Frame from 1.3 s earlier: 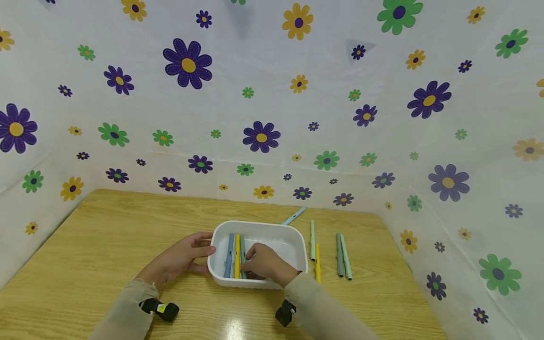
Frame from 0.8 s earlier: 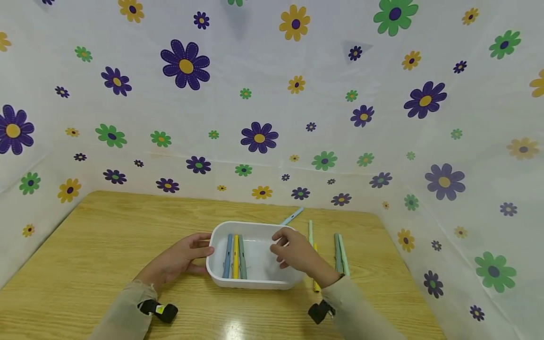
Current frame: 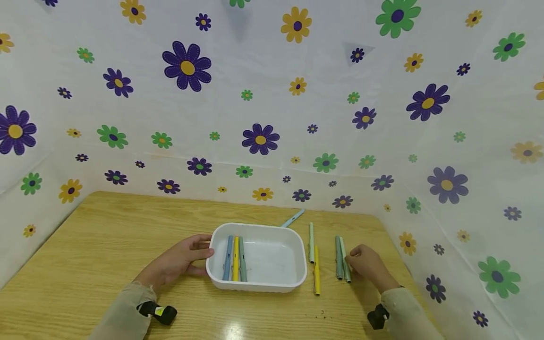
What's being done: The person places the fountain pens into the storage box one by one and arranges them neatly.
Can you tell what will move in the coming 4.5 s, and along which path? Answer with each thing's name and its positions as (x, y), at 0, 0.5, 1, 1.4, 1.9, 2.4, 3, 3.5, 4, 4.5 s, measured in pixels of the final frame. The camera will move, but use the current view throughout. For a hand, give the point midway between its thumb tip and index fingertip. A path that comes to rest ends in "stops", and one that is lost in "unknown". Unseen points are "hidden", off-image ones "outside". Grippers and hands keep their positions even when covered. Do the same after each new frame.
pale green fountain pen: (345, 259) (343, 256) (343, 250) (349, 254) (349, 254) (348, 254) (346, 257) (350, 251) (351, 246) (352, 242)
right hand: (348, 254) (343, 253) (343, 249) (349, 252) (348, 256) (348, 258) (347, 265) (349, 252) (348, 248) (350, 239)

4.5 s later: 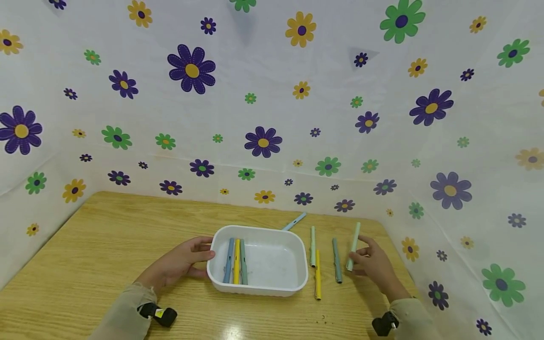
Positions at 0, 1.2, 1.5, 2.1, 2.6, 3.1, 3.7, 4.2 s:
pale green fountain pen: (354, 246) (356, 245) (354, 245) (350, 245) (344, 245) (333, 244) (319, 244) (305, 245)
right hand: (351, 243) (355, 238) (353, 238) (350, 238) (344, 238) (333, 237) (318, 238) (305, 240)

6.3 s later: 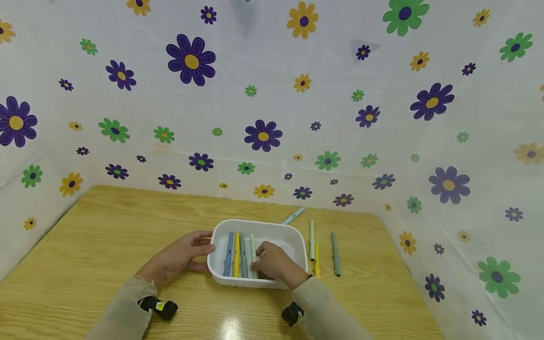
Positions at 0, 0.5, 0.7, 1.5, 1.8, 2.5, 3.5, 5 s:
grey-green fountain pen: (336, 254) (336, 254) (336, 254) (336, 254) (338, 255) (338, 252) (337, 254) (346, 232)
right hand: (256, 259) (251, 258) (250, 258) (325, 232) (340, 253) (334, 258) (336, 257) (340, 227)

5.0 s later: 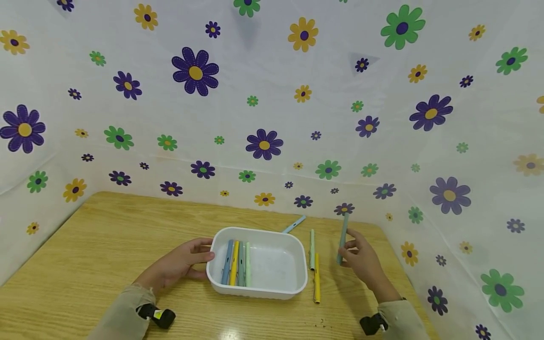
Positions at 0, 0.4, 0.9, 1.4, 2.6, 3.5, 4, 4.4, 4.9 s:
grey-green fountain pen: (343, 239) (342, 241) (340, 242) (332, 248) (289, 253) (263, 261) (257, 262) stops
right hand: (341, 235) (342, 235) (339, 237) (332, 243) (290, 247) (266, 265) (263, 268) (258, 268) (288, 252)

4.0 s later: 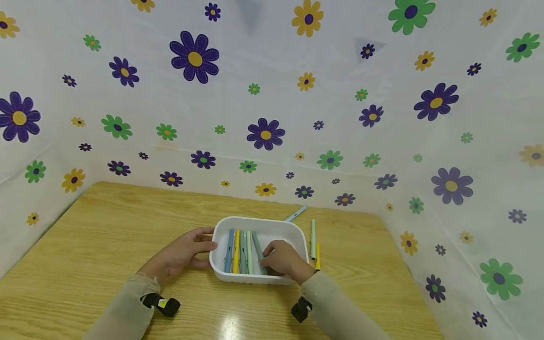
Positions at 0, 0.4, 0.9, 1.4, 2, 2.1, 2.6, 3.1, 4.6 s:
yellow fountain pen: (318, 260) (318, 260) (318, 260) (318, 260) (329, 267) (332, 266) (339, 254) (341, 254) (334, 258)
right hand: (264, 259) (260, 259) (289, 243) (324, 255) (324, 260) (326, 260) (331, 254) (335, 250) (331, 261)

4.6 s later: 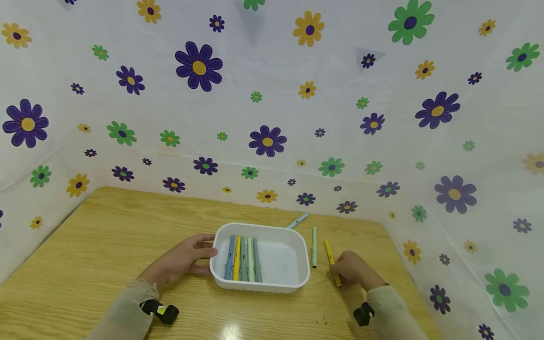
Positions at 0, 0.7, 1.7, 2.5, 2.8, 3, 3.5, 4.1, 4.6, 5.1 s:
yellow fountain pen: (332, 263) (339, 248) (344, 237) (344, 235) (344, 235) (345, 236) (345, 239) (328, 242) (304, 243) (285, 250)
right hand: (333, 268) (337, 250) (342, 234) (342, 236) (342, 236) (342, 236) (342, 238) (325, 242) (304, 241) (285, 250)

